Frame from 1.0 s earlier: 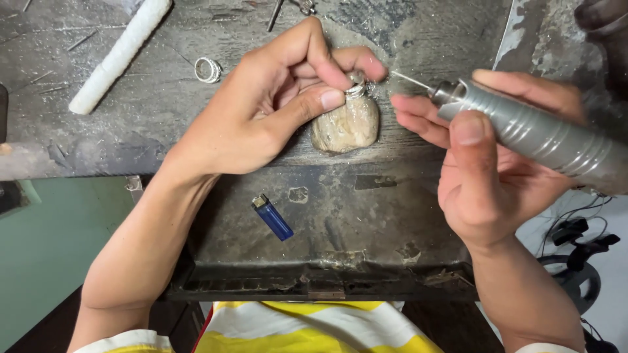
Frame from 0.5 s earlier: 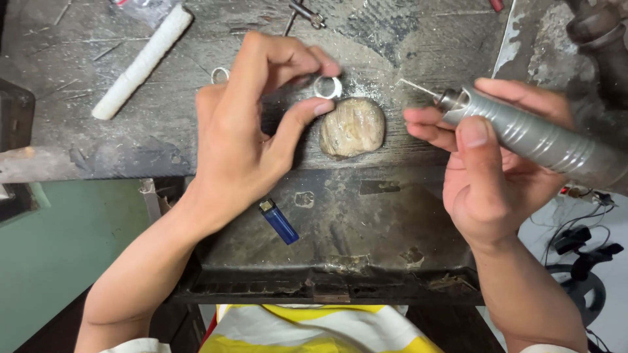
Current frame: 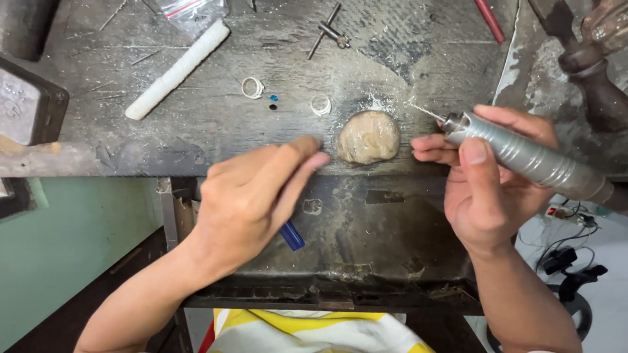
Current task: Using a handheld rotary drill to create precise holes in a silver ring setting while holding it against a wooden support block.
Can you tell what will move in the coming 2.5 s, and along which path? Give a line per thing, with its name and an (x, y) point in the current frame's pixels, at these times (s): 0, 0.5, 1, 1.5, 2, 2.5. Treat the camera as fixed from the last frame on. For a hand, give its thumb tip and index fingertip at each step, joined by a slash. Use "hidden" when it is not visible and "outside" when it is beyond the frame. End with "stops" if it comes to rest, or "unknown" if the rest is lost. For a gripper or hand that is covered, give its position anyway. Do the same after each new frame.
silver ring: (321, 104) (321, 104) (321, 104) (321, 104) (379, 110) (384, 112)
gray rotary drill handpiece: (525, 157) (509, 176) (485, 199) (527, 160) (531, 145) (520, 149)
white wax stick: (178, 70) (207, 67) (342, 157) (196, 53) stops
left hand: (322, 159)/(315, 147) (199, 76)/(197, 70) (340, 163)/(345, 158) (286, 106)/(284, 73) (380, 120)/(393, 98) (377, 115)/(383, 111)
right hand: (470, 145)/(487, 115) (450, 168)/(468, 135) (422, 195)/(428, 158) (494, 164)/(507, 117) (489, 134)/(503, 115) (472, 137)/(491, 116)

